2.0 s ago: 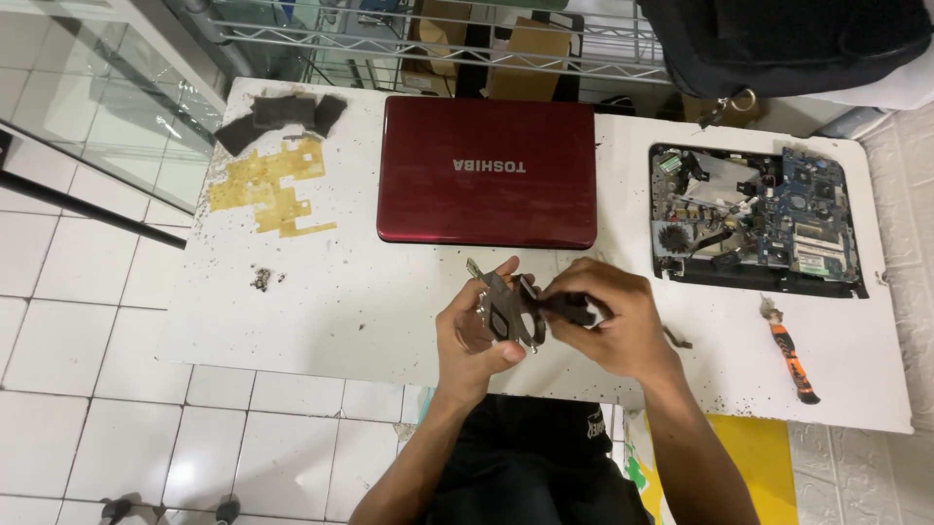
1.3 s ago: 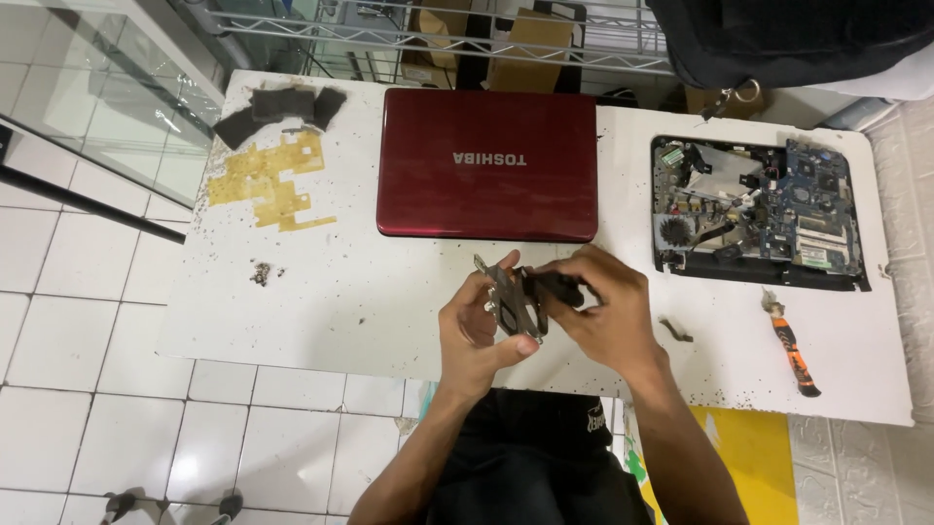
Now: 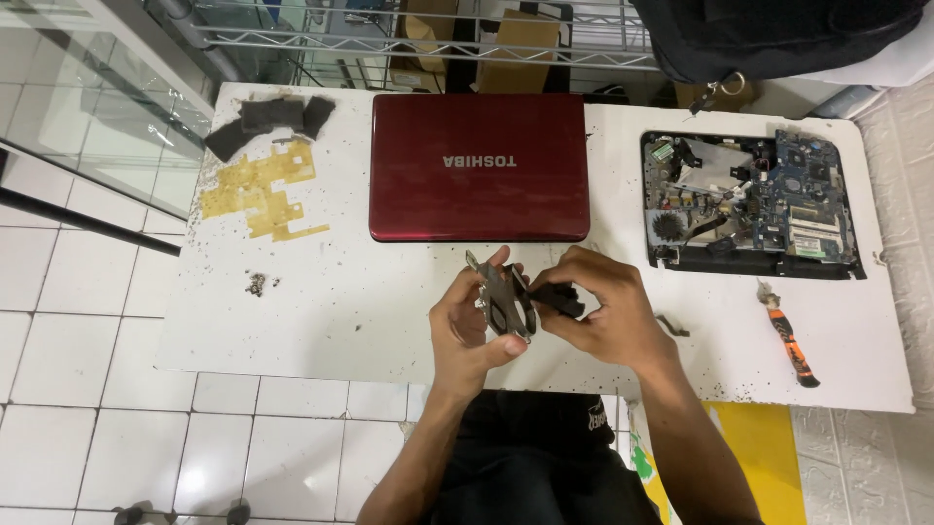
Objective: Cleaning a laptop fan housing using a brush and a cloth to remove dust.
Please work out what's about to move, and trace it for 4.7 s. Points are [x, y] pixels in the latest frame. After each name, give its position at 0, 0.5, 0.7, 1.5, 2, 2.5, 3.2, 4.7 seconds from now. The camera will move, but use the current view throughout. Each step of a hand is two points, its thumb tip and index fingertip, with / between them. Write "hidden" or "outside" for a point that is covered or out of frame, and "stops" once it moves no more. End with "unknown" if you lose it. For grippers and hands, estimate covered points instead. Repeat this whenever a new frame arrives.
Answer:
metal laptop fan housing with heatsink: [504, 299] [509, 298] [507, 300] [503, 344] [503, 369] [493, 403] [487, 343] [492, 312]
black cleaning cloth pad: [559, 298] [571, 292] [571, 288] [570, 331] [588, 326] [564, 311] [542, 349] [587, 346]
left hand: [534, 347]/[509, 281] [531, 347]/[514, 278] [529, 350]/[511, 280] [539, 432]/[503, 281] [526, 458]/[502, 302] [525, 497]/[489, 327] [525, 425]/[490, 272] [447, 346]/[511, 267]
right hand: [534, 296]/[531, 286] [545, 294]/[542, 285] [550, 299]/[543, 289] [542, 314]/[547, 320] [570, 307]/[556, 306] [553, 320]/[549, 310] [540, 323]/[530, 326] [575, 331]/[557, 339]

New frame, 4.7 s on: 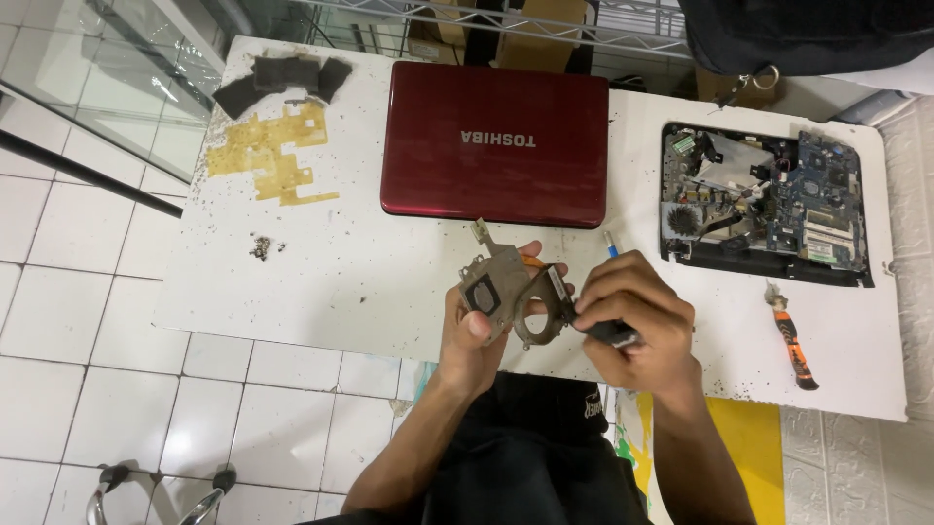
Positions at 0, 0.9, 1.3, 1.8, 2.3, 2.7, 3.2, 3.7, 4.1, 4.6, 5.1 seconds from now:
metal laptop fan housing with heatsink: [512, 290] [515, 312] [520, 295] [525, 292] [524, 290] [523, 295] [510, 345] [522, 320] [542, 324] [543, 293] [555, 294]
black cleaning cloth pad: [606, 331] [578, 339] [561, 331] [569, 356] [553, 345] [567, 348] [604, 340] [571, 319] [568, 323] [567, 320] [577, 328]
left hand: [468, 321]/[532, 247] [463, 361]/[551, 262] [468, 322]/[563, 259] [468, 305]/[569, 270] [472, 294]/[567, 272] [477, 311]/[562, 273] [455, 417]/[546, 307] [507, 411]/[546, 283] [549, 400]/[553, 272] [560, 364]/[549, 257] [562, 363]/[553, 258]
right hand: [594, 316]/[576, 322] [594, 316]/[564, 312] [583, 299]/[554, 303] [570, 324]/[545, 326] [582, 301]/[540, 317] [577, 320]/[545, 342] [576, 351]/[580, 331] [572, 309]/[551, 321] [567, 302]/[565, 304] [569, 302]/[554, 302] [576, 313]/[558, 309]

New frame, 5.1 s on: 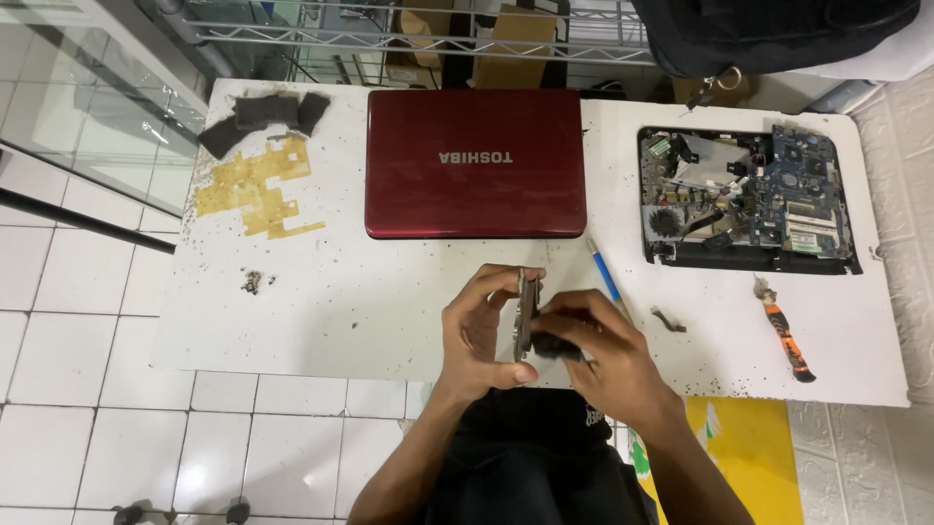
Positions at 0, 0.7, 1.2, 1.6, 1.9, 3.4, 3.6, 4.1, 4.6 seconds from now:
metal laptop fan housing with heatsink: [525, 314] [527, 308] [523, 349] [523, 361] [507, 344] [500, 331] [502, 332] [504, 332] [503, 323]
black cleaning cloth pad: [553, 344] [564, 350] [603, 377] [558, 383] [538, 369] [530, 354] [520, 368] [518, 371] [522, 361]
left hand: [536, 382]/[523, 278] [542, 378]/[528, 269] [512, 419]/[529, 305] [506, 424]/[535, 314] [497, 417]/[519, 303] [482, 360]/[505, 285] [483, 363]/[507, 287] [493, 360]/[513, 291] [496, 352]/[510, 285]
right hand: [552, 329]/[533, 327] [559, 338]/[546, 338] [588, 377]/[570, 352] [548, 383]/[544, 366] [533, 367]/[520, 359] [549, 347]/[523, 345] [543, 354]/[513, 355] [537, 351]/[513, 356] [542, 346]/[517, 343]

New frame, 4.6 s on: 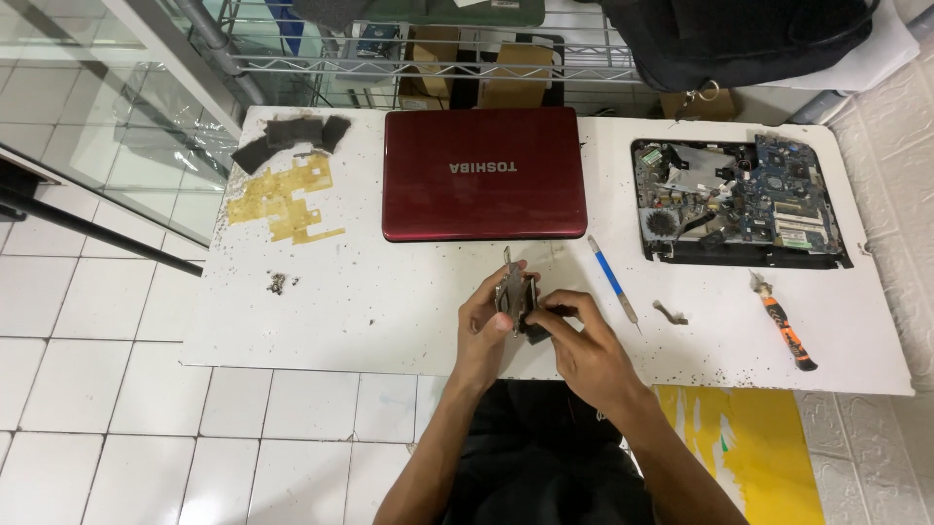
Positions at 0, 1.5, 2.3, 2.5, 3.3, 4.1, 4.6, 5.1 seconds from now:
metal laptop fan housing with heatsink: [515, 296] [519, 296] [517, 302] [518, 300] [508, 298] [515, 233] [519, 207] [509, 210]
black cleaning cloth pad: [534, 330] [554, 317] [543, 330] [544, 326] [534, 325] [536, 263] [543, 230] [546, 218]
left hand: [510, 318]/[520, 266] [513, 323]/[525, 267] [510, 329]/[525, 269] [510, 327]/[527, 268] [496, 329]/[522, 270] [474, 244]/[539, 204] [474, 213]/[545, 174] [467, 212]/[536, 179]
right hand: [551, 316]/[528, 313] [546, 321]/[536, 312] [535, 333]/[525, 320] [534, 329]/[526, 315] [534, 324]/[521, 310] [542, 266]/[530, 255] [549, 218]/[539, 216] [549, 213]/[535, 203]

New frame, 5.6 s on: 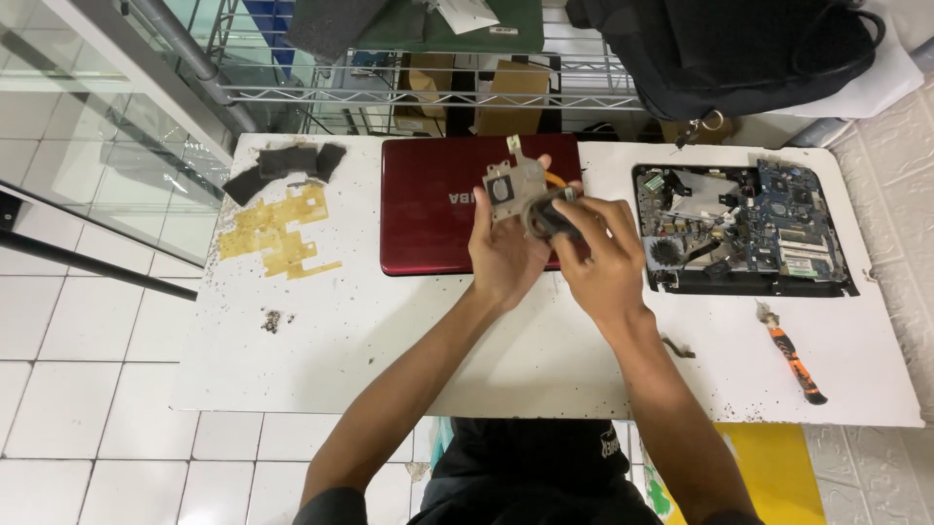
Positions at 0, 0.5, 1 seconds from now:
metal laptop fan housing with heatsink: [527, 191] [500, 189] [509, 198]
black cleaning cloth pad: [556, 219] [519, 214] [540, 242]
left hand: [469, 190]/[546, 157] [451, 183]/[510, 152] [460, 189]/[523, 160]
right hand: [564, 221]/[555, 205] [520, 210]/[510, 200] [525, 221]/[516, 219]

